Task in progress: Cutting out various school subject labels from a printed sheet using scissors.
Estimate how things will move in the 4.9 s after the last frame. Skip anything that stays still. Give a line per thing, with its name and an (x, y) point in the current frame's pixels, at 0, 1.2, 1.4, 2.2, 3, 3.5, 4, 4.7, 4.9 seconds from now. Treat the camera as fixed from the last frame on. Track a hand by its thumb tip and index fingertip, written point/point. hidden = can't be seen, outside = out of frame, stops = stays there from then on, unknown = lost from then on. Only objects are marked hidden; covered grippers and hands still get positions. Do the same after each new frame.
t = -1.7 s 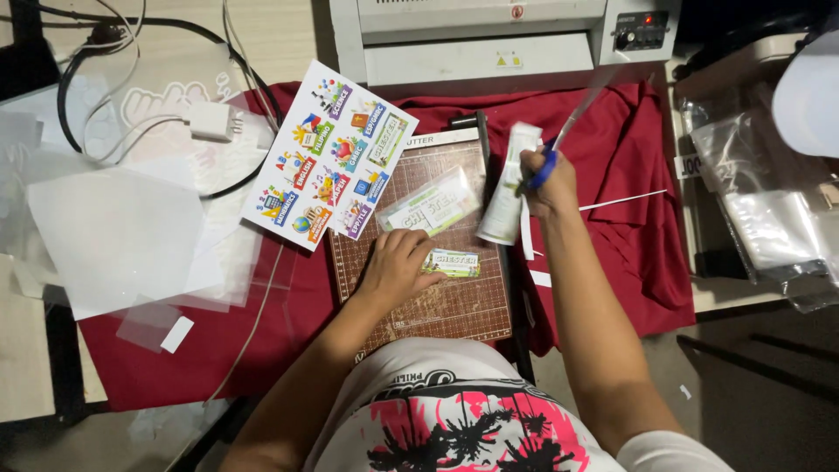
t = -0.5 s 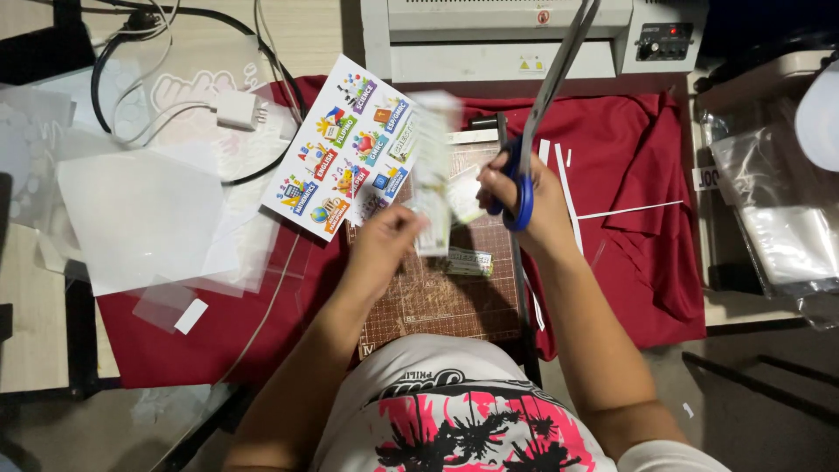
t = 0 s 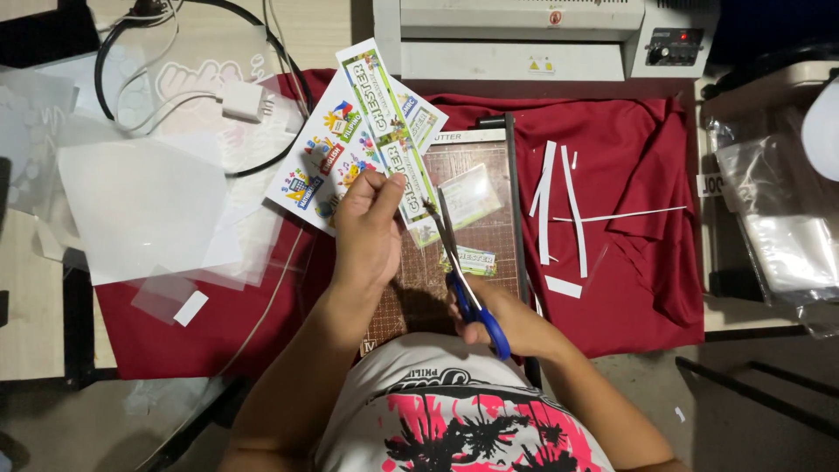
blue-handled scissors: (459, 273) (468, 261) (469, 261) (467, 260) (464, 256) (466, 253) (466, 275) stops
green strip of two CHESTER name labels: (388, 134) (361, 214) (361, 214) (359, 217) (356, 220) (361, 219) (426, 134) (406, 127) (405, 130)
left hand: (397, 178)/(394, 188) (420, 212)/(418, 177) (421, 214)/(419, 178) (422, 216)/(417, 179) (417, 218)/(411, 187) (422, 218)/(412, 185) (414, 192)/(417, 196) (422, 196)/(418, 211) (422, 196)/(419, 211)
right hand: (469, 341)/(455, 305) (485, 340)/(457, 298) (484, 340)/(458, 297) (476, 335)/(458, 300) (457, 321)/(453, 297) (452, 310)/(458, 298) (477, 351)/(453, 309) stops

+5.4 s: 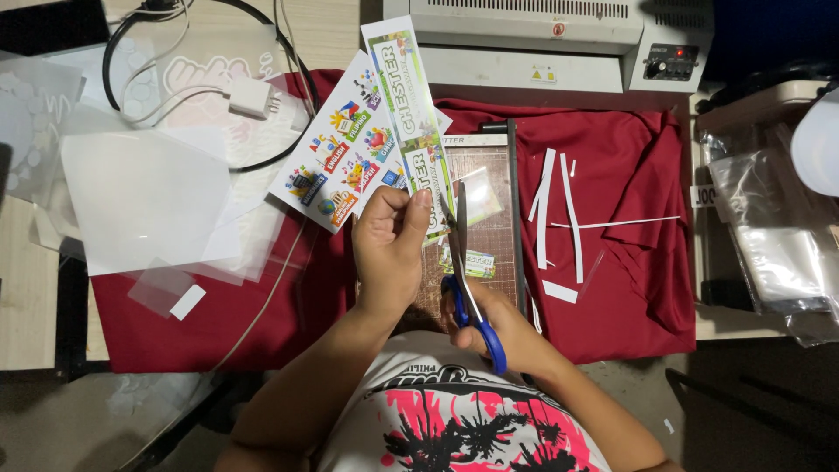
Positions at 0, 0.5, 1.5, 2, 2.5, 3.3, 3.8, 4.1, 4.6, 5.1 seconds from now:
blue-handled scissors: (463, 274) (461, 269) (467, 266) (465, 264) (467, 273) (474, 278) (482, 265) (480, 263) (479, 259) (472, 263)
green strip of two CHESTER name labels: (410, 131) (407, 135) (422, 140) (425, 143) (432, 161) (436, 179) (455, 196) (453, 196) (450, 195) (440, 204)
left hand: (425, 200)/(419, 215) (423, 201)/(417, 216) (433, 211)/(427, 228) (435, 214)/(427, 227) (429, 181)/(428, 199) (437, 198)/(427, 219) (452, 213)/(440, 232) (450, 214)/(438, 233) (450, 214)/(439, 236) (432, 177)/(426, 196)
right hand: (467, 345)/(451, 313) (449, 335)/(446, 314) (456, 332)/(454, 313) (447, 326)/(455, 314) (447, 321)/(453, 312) (451, 332)/(445, 291) (454, 313)/(453, 291) (450, 309)/(449, 290) (454, 307)/(452, 294) (449, 314)/(448, 300)

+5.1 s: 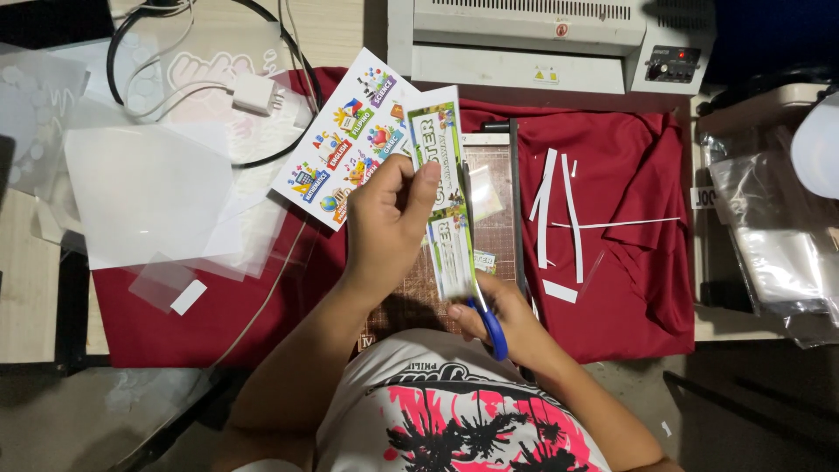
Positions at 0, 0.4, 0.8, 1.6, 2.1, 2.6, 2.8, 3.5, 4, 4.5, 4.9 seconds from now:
blue-handled scissors: (475, 260) (484, 261) (487, 259) (497, 249) (492, 246) (543, 210) (541, 208) (477, 261) (479, 260) stops
green strip of two CHESTER name labels: (444, 199) (461, 224) (465, 236) (475, 257) (473, 257) (441, 272) (434, 228) (373, 209) stops
left hand: (436, 171)/(430, 191) (452, 189)/(438, 215) (456, 198)/(442, 223) (470, 220)/(450, 243) (470, 224)/(451, 247) (457, 245)/(473, 250) (477, 257)/(478, 234) (432, 203)/(430, 171) (437, 208)/(438, 179) (435, 208)/(433, 176) (436, 207)/(435, 185)
right hand: (451, 310)/(450, 296) (459, 323)/(450, 276) (453, 320)/(453, 278) (455, 311)/(457, 283) (456, 303)/(455, 286) (502, 251)/(494, 252) (503, 239)/(495, 236) (491, 350)/(454, 293) (494, 341)/(461, 303) (473, 333)/(460, 305) (459, 320)/(461, 304)

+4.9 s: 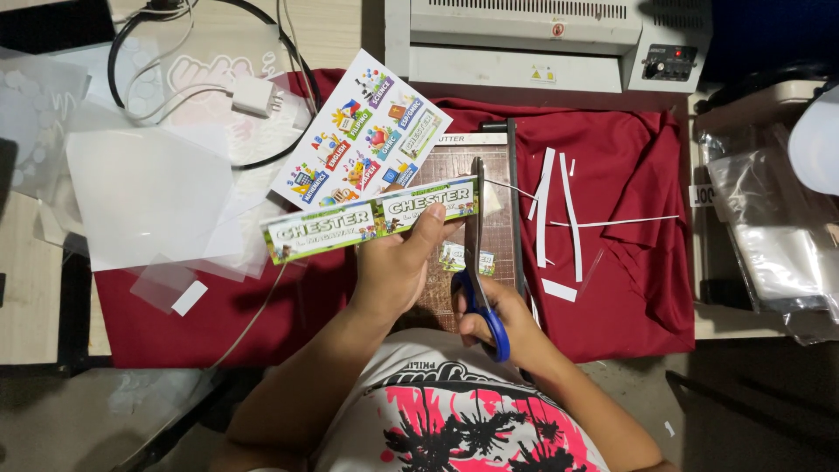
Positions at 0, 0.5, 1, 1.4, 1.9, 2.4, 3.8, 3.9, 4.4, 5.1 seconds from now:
blue-handled scissors: (475, 260) (463, 288) (465, 272) (465, 276) (466, 278) (464, 274) (463, 268) stops
green strip of two CHESTER name labels: (372, 220) (410, 104) (420, 119) (412, 115) (409, 124) (413, 128) (414, 128) (415, 126) (418, 128) (427, 131)
left hand: (435, 213)/(434, 191) (411, 179)/(409, 188) (435, 189)/(426, 203) (424, 185)/(426, 190) (418, 185)/(422, 184) (432, 197)/(429, 201) (434, 202)/(430, 206) (436, 201)/(431, 205) (436, 199)/(438, 200) (441, 203)/(443, 200)
right hand: (459, 325)/(461, 308) (477, 361)/(448, 312) (474, 347)/(454, 312) (489, 345)/(438, 296) (497, 343)/(437, 298) (477, 352)/(453, 314) (452, 336)/(453, 310) (451, 334)/(455, 310) stops

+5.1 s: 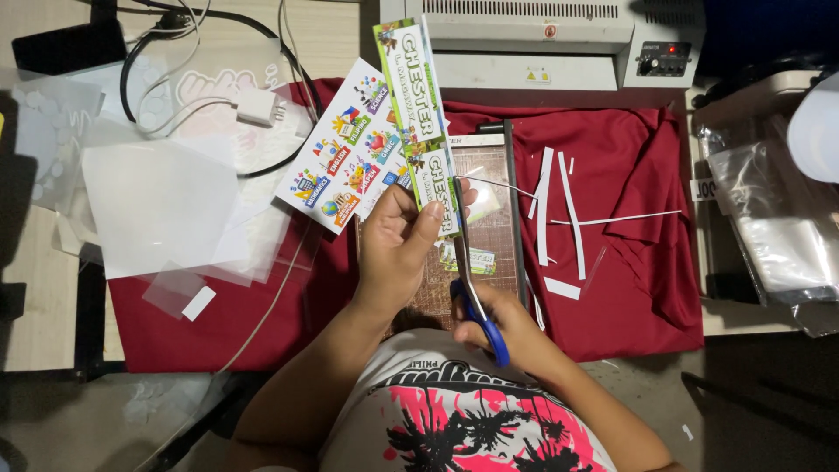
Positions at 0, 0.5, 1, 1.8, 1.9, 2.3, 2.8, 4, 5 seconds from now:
blue-handled scissors: (465, 269) (483, 272) (489, 275) (492, 271) (494, 266) (491, 264) (488, 258) (490, 257) (497, 258)
green strip of two CHESTER name labels: (421, 136) (456, 140) (469, 147) (471, 152) (469, 152) (461, 155) (464, 155) (466, 155) (478, 174)
left hand: (437, 206)/(439, 203) (461, 211)/(466, 205) (473, 216)/(474, 215) (476, 215)/(479, 199) (473, 198)/(467, 196) (465, 189)/(460, 201) (464, 193)/(455, 208) (469, 191)/(467, 201) (480, 212)/(468, 224)
right hand: (452, 331)/(461, 315) (480, 342)/(467, 314) (477, 341)/(472, 312) (467, 328)/(477, 310) (468, 327)/(479, 312) (477, 331)/(478, 304) (463, 317)/(476, 297) (461, 306)/(481, 296) (472, 295)/(482, 294)

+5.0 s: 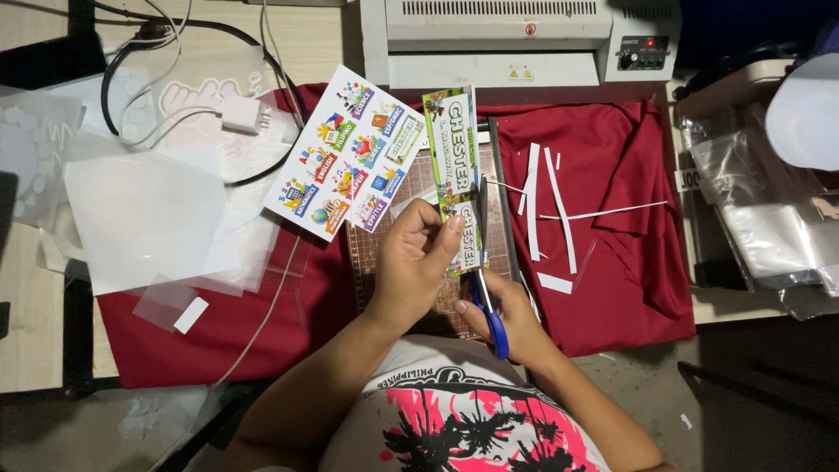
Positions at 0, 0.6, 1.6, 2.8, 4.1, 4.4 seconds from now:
blue-handled scissors: (481, 266) (477, 262) (496, 254) (492, 255) (510, 246) (514, 253)
green strip of two CHESTER name labels: (455, 186) (450, 190) (473, 231) (468, 237) (489, 261) (493, 265)
left hand: (459, 224)/(448, 236) (455, 224)/(448, 237) (466, 209)/(456, 228) (462, 212)/(452, 233) (485, 236)/(472, 252) (491, 239)/(484, 253)
right hand: (458, 305)/(469, 303) (455, 301)/(466, 299) (469, 315)/(460, 291) (466, 306)/(464, 297) (471, 297)/(465, 280) (480, 296)/(472, 289)

